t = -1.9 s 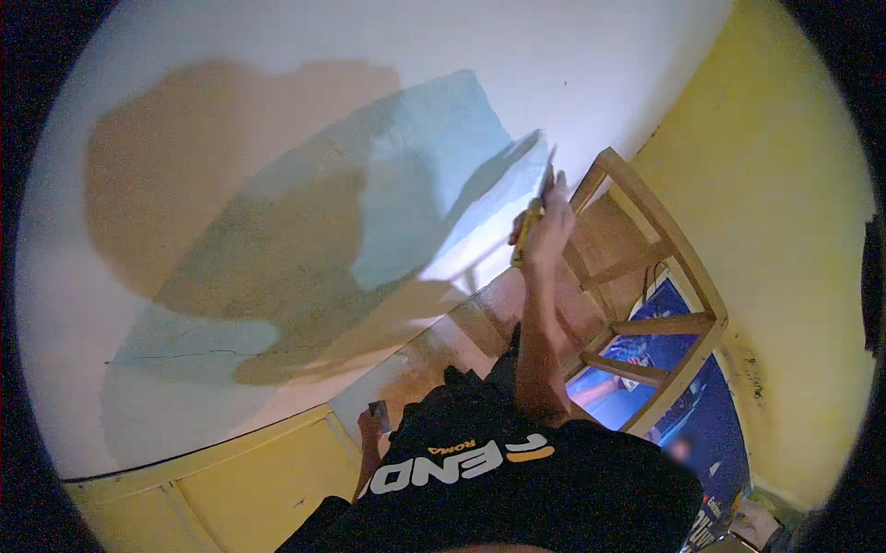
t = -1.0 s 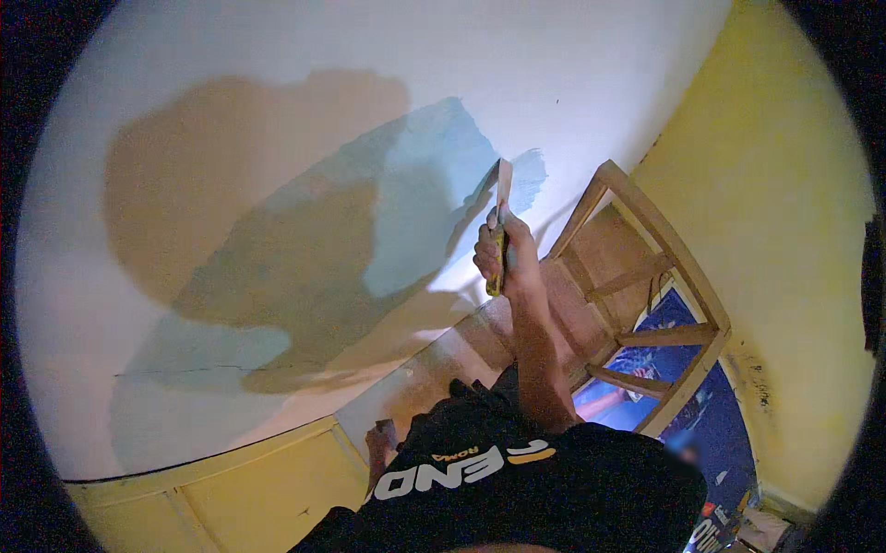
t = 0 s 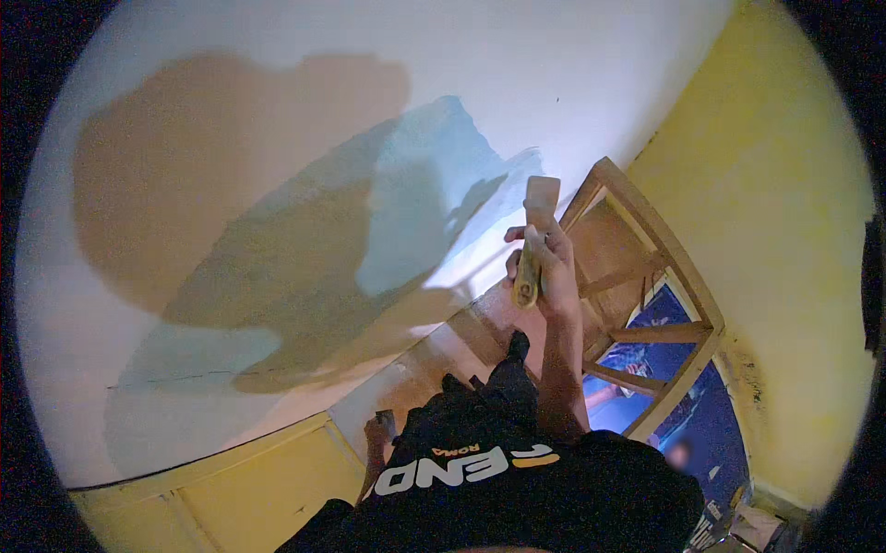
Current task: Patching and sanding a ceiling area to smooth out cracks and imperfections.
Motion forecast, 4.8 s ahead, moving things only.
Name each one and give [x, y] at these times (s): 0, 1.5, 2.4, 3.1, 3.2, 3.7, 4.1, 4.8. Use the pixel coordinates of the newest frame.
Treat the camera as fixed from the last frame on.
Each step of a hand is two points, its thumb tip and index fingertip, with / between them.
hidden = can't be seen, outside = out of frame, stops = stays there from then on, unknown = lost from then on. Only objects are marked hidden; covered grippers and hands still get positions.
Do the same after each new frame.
yellow-handled putty knife: [534, 242] [506, 226] [513, 221] [515, 220] [513, 225] [521, 218] stops
right hand: [535, 223]/[522, 211] [499, 216]/[505, 193] [498, 215]/[512, 183] [502, 218]/[514, 183] [504, 219]/[516, 184] [507, 216]/[519, 180] [508, 217]/[520, 182] [515, 216]/[525, 179]

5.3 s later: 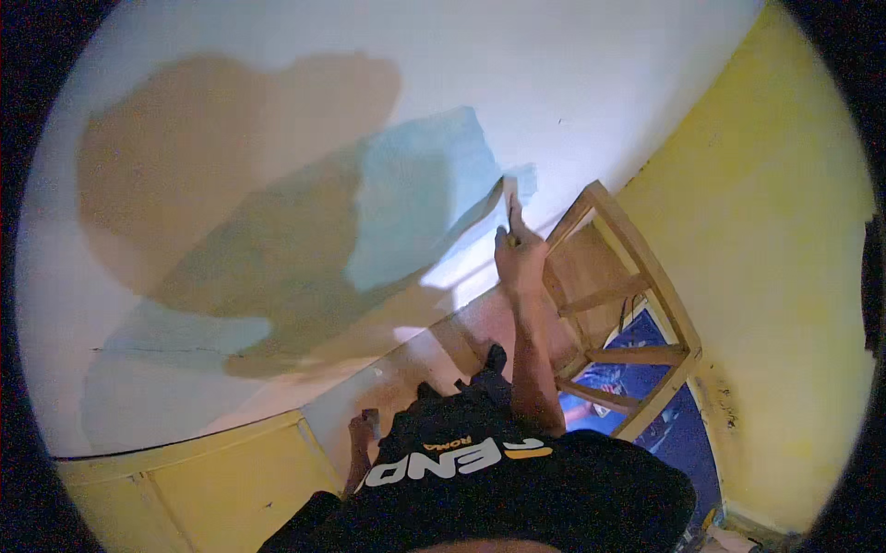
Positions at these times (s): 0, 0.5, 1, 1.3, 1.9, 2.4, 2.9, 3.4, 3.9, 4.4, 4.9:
small gray metal scraper: [370, 420] [372, 422] [370, 425] [371, 410] [373, 424] [372, 429] [374, 429] [377, 437] [369, 434] stops
left hand: [376, 418]/[370, 417] [377, 416]/[373, 422] [375, 419]/[371, 421] [379, 411]/[372, 408] [374, 421]/[370, 426] [373, 427]/[372, 433] [376, 426]/[373, 429] [381, 438]/[376, 438] [372, 425]/[368, 429] stops

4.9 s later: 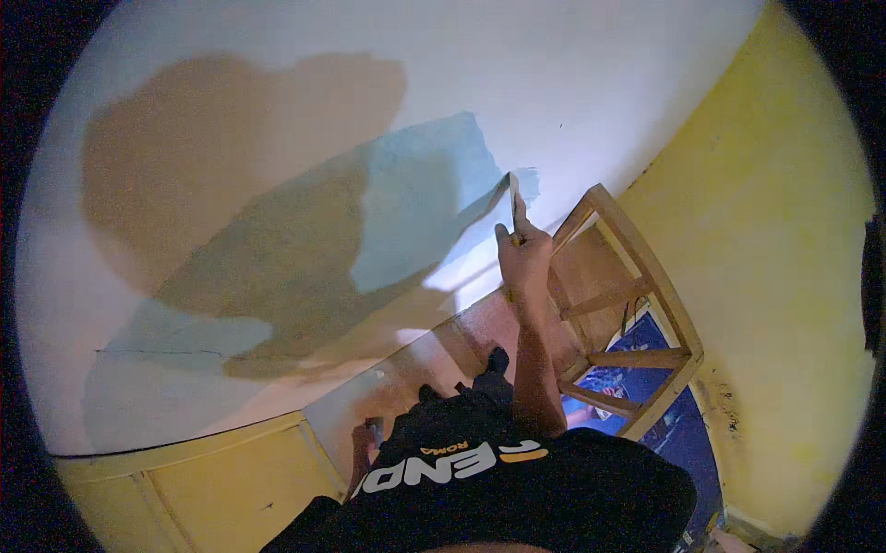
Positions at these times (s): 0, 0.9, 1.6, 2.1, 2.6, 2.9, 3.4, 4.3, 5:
yellow-handled putty knife: [516, 232] [520, 231] [525, 222] [525, 227] [541, 222] [530, 227] [507, 235] [494, 240] [505, 260]
right hand: [506, 225]/[526, 192] [509, 222]/[530, 190] [507, 214]/[529, 186] [504, 215]/[526, 187] [510, 216]/[530, 190] [513, 216]/[534, 190] [500, 224]/[523, 194] [478, 234]/[500, 204] [509, 241]/[501, 247]

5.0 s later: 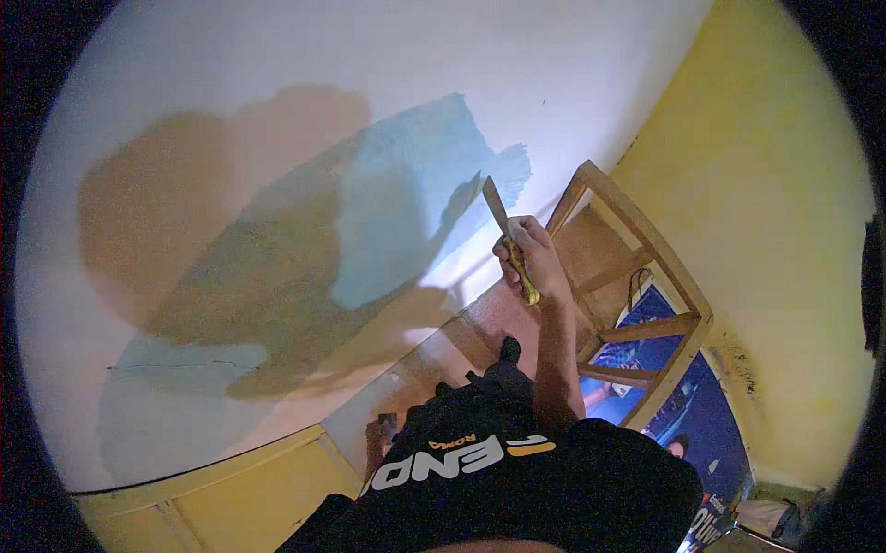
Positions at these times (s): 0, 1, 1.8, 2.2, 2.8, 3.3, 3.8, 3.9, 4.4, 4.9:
yellow-handled putty knife: [511, 242] [501, 223] [508, 218] stops
small gray metal scraper: [388, 424] [390, 437] stops
right hand: [513, 223]/[505, 230] [493, 221]/[502, 197] [502, 216]/[508, 192] [504, 215]/[510, 191] [499, 213]/[504, 189] [505, 210]/[510, 190] [510, 206]/[517, 184] [505, 210]/[510, 189] stops

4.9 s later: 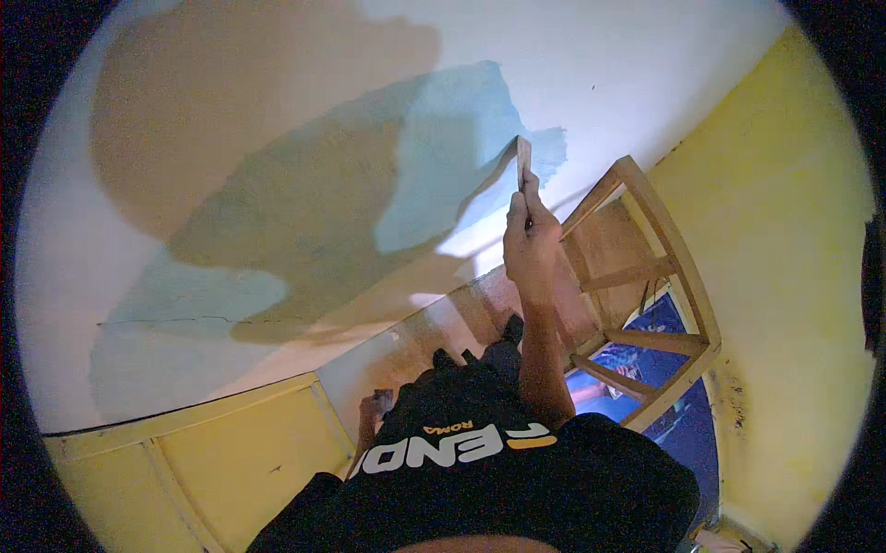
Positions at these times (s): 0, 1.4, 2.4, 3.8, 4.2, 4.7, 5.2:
right hand: [516, 198]/[525, 173] [511, 192]/[527, 162] [507, 196]/[523, 165] [511, 198]/[524, 169] [517, 191]/[532, 161] [518, 189]/[530, 162] [527, 191]/[540, 161]

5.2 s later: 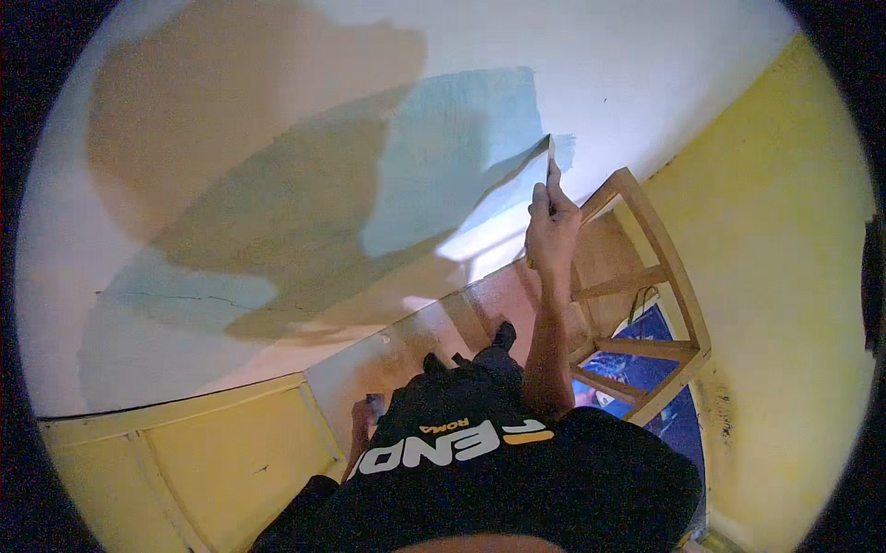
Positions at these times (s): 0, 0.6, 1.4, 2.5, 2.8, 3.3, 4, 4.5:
yellow-handled putty knife: [548, 198] [563, 200] [560, 201] [559, 196] [562, 199] [560, 196] [571, 196] [563, 192]

